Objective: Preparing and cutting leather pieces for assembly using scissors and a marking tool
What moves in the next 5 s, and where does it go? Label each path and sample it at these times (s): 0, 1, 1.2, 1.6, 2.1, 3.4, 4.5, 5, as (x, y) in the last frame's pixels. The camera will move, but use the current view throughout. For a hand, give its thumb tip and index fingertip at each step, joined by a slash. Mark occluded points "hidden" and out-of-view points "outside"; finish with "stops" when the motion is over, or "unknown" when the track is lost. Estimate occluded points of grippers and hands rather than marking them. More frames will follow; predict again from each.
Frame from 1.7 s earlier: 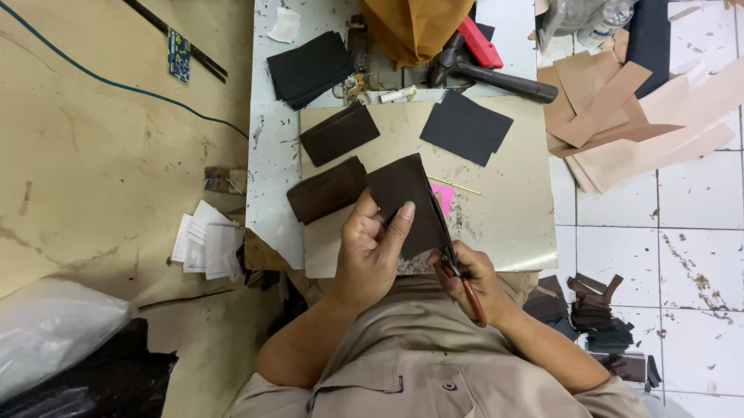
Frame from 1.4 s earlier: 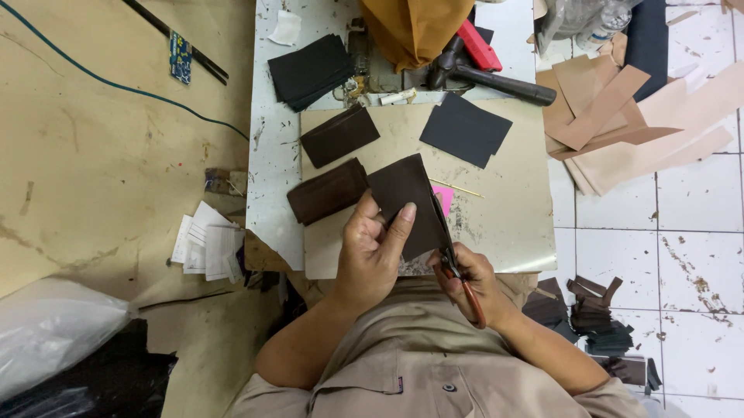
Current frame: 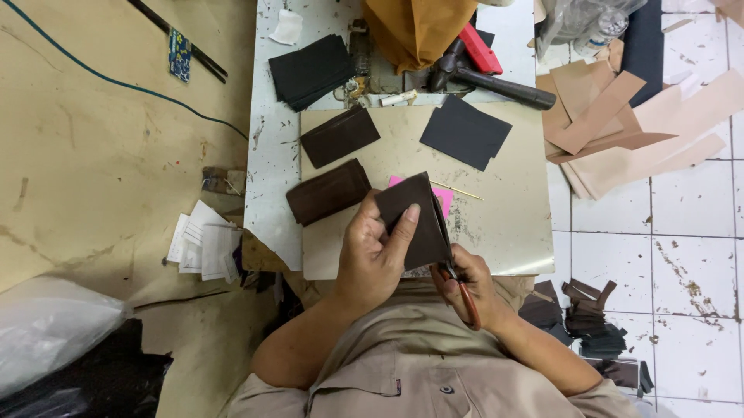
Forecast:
red-handled scissors: (451, 269) (457, 273) (458, 273) (458, 273) (459, 274) (494, 207) (491, 209) (456, 216)
dark brown leather piece: (413, 221) (420, 231) (421, 232) (422, 232) (424, 232) (308, 75) stops
dark brown leather piece: (341, 137) (341, 137) (341, 137) (341, 137) (341, 137) (341, 137) (346, 138) (400, 234)
left hand: (415, 213)/(416, 203) (420, 227)/(423, 219) (420, 230)/(423, 221) (422, 228)/(425, 217) (420, 229)/(426, 217) (302, 82)/(254, 74) (333, 146)/(328, 141) (422, 228)/(410, 191)
right hand: (449, 279)/(433, 275) (452, 277)/(436, 276) (453, 278)/(438, 276) (453, 277)/(438, 276) (455, 279)/(440, 277) (499, 216)/(472, 211) (495, 215)/(469, 211) (425, 240)/(437, 214)

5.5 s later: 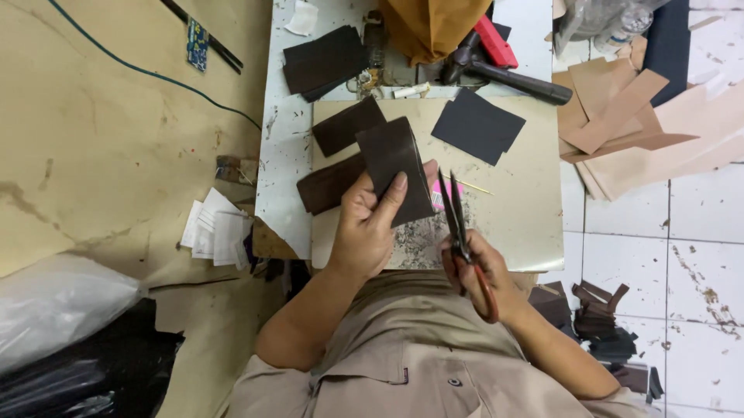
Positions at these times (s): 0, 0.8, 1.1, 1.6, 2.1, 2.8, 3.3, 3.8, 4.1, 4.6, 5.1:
dark brown leather piece: (395, 171) (405, 168) (404, 168) (407, 170) (413, 178) (412, 178) (414, 181) (421, 191) (426, 200) (428, 200) (429, 209)
left hand: (405, 174)/(416, 160) (418, 177)/(428, 158) (417, 176)/(429, 159) (418, 178)/(430, 159) (425, 187)/(437, 165) (424, 192)/(436, 168) (426, 194)/(440, 170) (425, 181)/(429, 159) (428, 193)/(431, 176) (420, 200)/(424, 188) (426, 213)/(432, 199)
right hand: (465, 269)/(441, 250) (450, 274)/(439, 261) (450, 275)/(439, 259) (449, 275)/(439, 259) (451, 271)/(443, 261) (449, 268)/(438, 260) (450, 269)/(437, 257) (454, 271)/(438, 258) stops

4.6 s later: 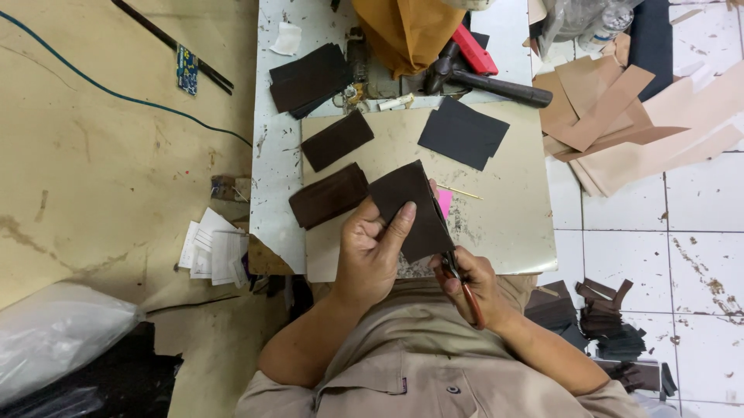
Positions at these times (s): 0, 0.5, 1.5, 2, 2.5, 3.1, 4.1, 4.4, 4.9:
red-handled scissors: (451, 262) (454, 267) (457, 268) (457, 267) (460, 265) (469, 242) (485, 214) stops
dark brown leather piece: (412, 211) (416, 219) (422, 225) (421, 224) (427, 230) (413, 222) (305, 83) stops
left hand: (404, 212)/(408, 199) (412, 224)/(417, 209) (415, 230)/(423, 220) (419, 226)/(427, 218) (418, 237)/(426, 221) (414, 217)/(424, 206) (332, 163)/(307, 144) (333, 162)/(306, 142) (333, 160)/(314, 144)
right hand: (448, 278)/(432, 268) (449, 278)/(436, 272) (453, 272)/(440, 269) (452, 274)/(439, 275) (456, 269)/(444, 271) (472, 254)/(446, 250) (497, 218)/(465, 221) (499, 220)/(466, 221) (487, 220)/(459, 221)

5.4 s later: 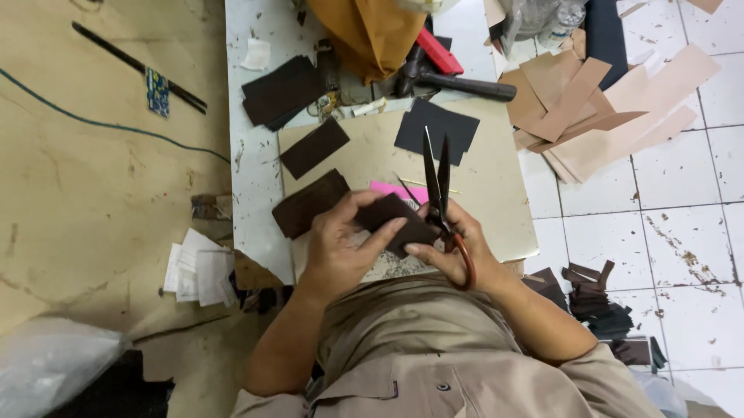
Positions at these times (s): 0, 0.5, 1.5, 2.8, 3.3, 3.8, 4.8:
red-handled scissors: (439, 218) (428, 246) (424, 261) stops
dark brown leather piece: (398, 224) (363, 190) (358, 191) (366, 201) (368, 203) (372, 206) (384, 214)
left hand: (403, 227)/(385, 195) (357, 206)/(350, 188) (349, 203)/(346, 185) (350, 211)/(350, 193) (353, 220)/(352, 200) (354, 224)/(354, 203) (375, 226)/(376, 205)
right hand: (404, 251)/(416, 216) (429, 261)/(412, 250) (423, 282)/(412, 274) (423, 279)/(412, 273) (423, 278)/(413, 270) (422, 276)/(410, 269) (432, 275)/(410, 265)

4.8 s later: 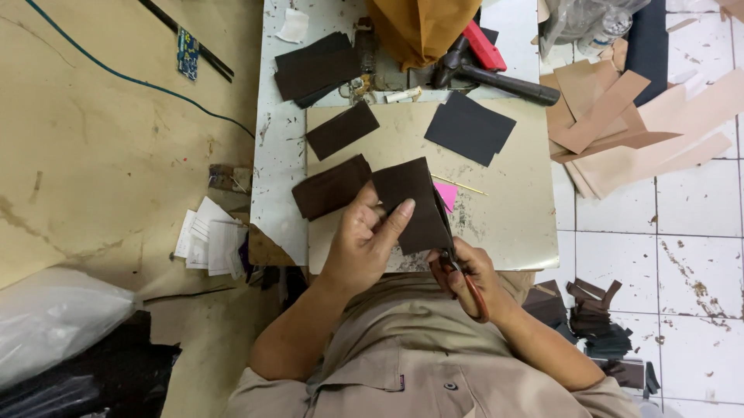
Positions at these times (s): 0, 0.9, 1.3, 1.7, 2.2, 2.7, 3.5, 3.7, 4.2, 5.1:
red-handled scissors: (449, 257) (450, 256) (451, 260) (450, 259) (454, 261) (455, 261) (456, 259) (458, 254) (500, 211) (498, 208)
dark brown leather piece: (410, 206) (408, 209) (413, 211) (412, 209) (418, 217) (420, 218) (423, 220) (421, 219) (318, 59) (312, 71)
dark brown leather piece: (342, 130) (342, 130) (342, 130) (342, 130) (342, 130) (342, 130) (342, 130) (342, 130) (342, 130) (361, 168)
left hand: (400, 217)/(402, 196) (412, 204)/(410, 180) (419, 198)/(416, 198) (418, 196)/(413, 201) (425, 205)/(420, 210) (422, 205)/(420, 209) (429, 209)/(429, 210) (427, 206)/(429, 208) (302, 67)/(286, 54) (374, 168)/(369, 155)
right hand: (454, 273)/(430, 261) (448, 273)/(431, 263) (449, 269)/(434, 266) (448, 269)/(432, 265) (450, 267)/(435, 265) (447, 266)/(437, 271) (450, 261)/(437, 266) (454, 259)/(440, 267) (514, 218)/(478, 219) (487, 222)/(472, 210)

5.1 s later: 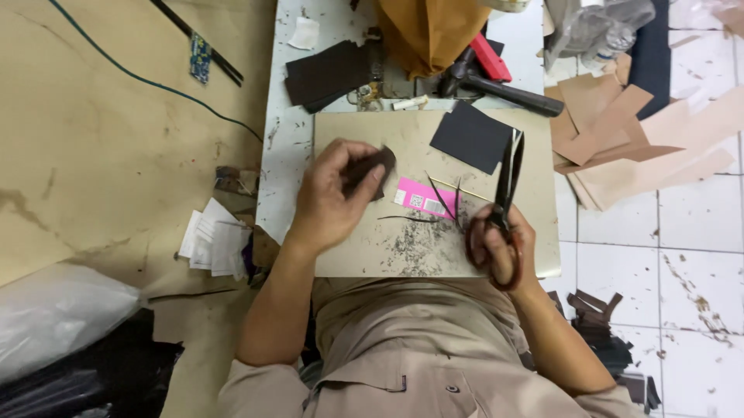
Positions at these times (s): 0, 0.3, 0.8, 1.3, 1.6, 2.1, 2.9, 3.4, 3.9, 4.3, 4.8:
red-handled scissors: (501, 215) (469, 219) (462, 222) (456, 247) (444, 262) stops
dark brown leather piece: (367, 172) (414, 211) (406, 201) (378, 181) (382, 181) (381, 182) (384, 186) (384, 186) (394, 195) (395, 194) (399, 199)
left hand: (380, 172)/(376, 160) (416, 202)/(417, 183) (404, 178)/(416, 176) (387, 172)/(403, 166) (389, 171)/(408, 159) (388, 176)/(408, 157) (392, 181)/(411, 161) (393, 180)/(411, 160) (401, 190)/(418, 171) (399, 191)/(418, 172) (407, 194)/(424, 177)
right hand: (490, 229)/(476, 216) (433, 244)/(445, 220) (433, 242)/(439, 221) (455, 261)/(433, 248) (442, 280)/(429, 272) (439, 284)/(426, 270) (438, 282)/(427, 269) (437, 284)/(429, 271) (440, 280)/(430, 271) stops

